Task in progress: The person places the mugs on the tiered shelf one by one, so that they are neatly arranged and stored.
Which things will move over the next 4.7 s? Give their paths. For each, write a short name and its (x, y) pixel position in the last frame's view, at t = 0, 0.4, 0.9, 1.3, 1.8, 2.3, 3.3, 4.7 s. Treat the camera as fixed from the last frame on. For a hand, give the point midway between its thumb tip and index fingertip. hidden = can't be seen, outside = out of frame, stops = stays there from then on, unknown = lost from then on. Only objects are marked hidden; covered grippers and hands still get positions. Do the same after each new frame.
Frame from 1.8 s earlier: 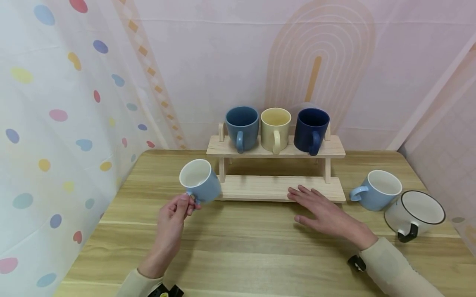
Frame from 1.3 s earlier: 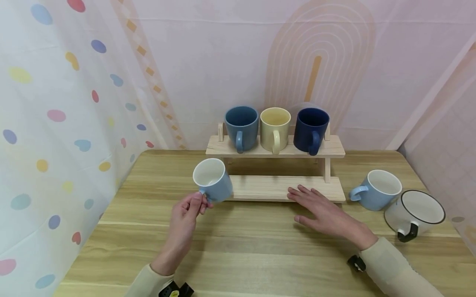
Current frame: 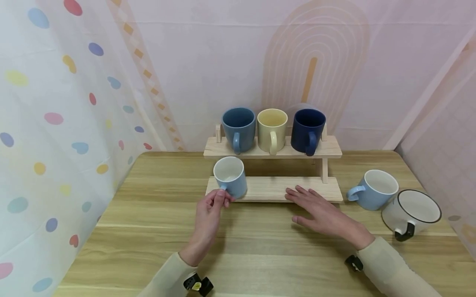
left hand: (217, 194) (222, 193) (226, 192) (227, 191) (226, 189) (206, 188) unknown

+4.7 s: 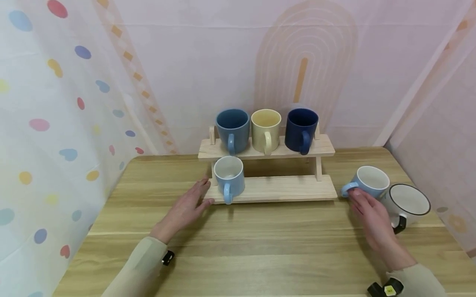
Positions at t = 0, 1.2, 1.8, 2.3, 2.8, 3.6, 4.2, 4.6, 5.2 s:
light blue mug with white interior: (370, 183) (366, 184) (362, 181) (367, 172) (364, 167) (341, 167) (320, 170) (308, 171) (288, 176)
right hand: (342, 189) (341, 189) (342, 190) (346, 185) (344, 185) (326, 190) (308, 194) (297, 195) (278, 198)

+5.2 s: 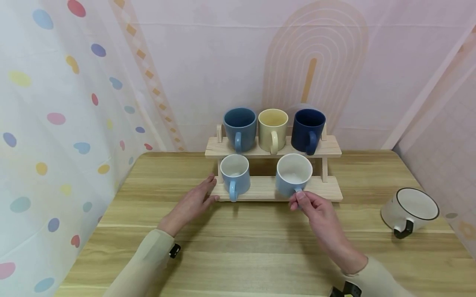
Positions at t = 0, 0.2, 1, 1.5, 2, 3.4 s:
light blue mug with white interior: (294, 175) (287, 177) (272, 176) (268, 174) stops
right hand: (282, 197) (275, 198) (259, 193) (255, 191) (253, 190) (268, 189)

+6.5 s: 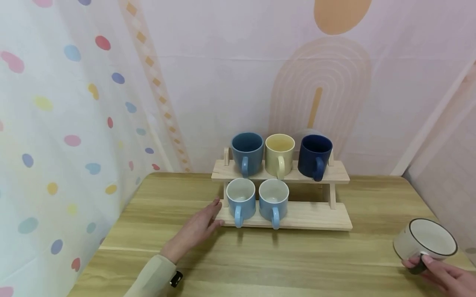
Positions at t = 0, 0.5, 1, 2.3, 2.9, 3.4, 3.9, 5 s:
white mug with black rim and handle: (425, 243) hidden hidden (399, 219) (375, 211) (349, 210) (334, 207) (313, 202)

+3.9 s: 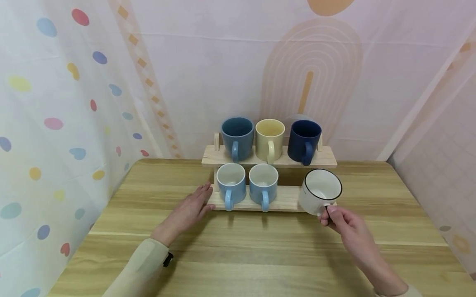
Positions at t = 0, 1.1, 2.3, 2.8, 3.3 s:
white mug with black rim and handle: (321, 191) (301, 187) (298, 184) stops
right hand: (312, 212) (291, 203) (286, 199) stops

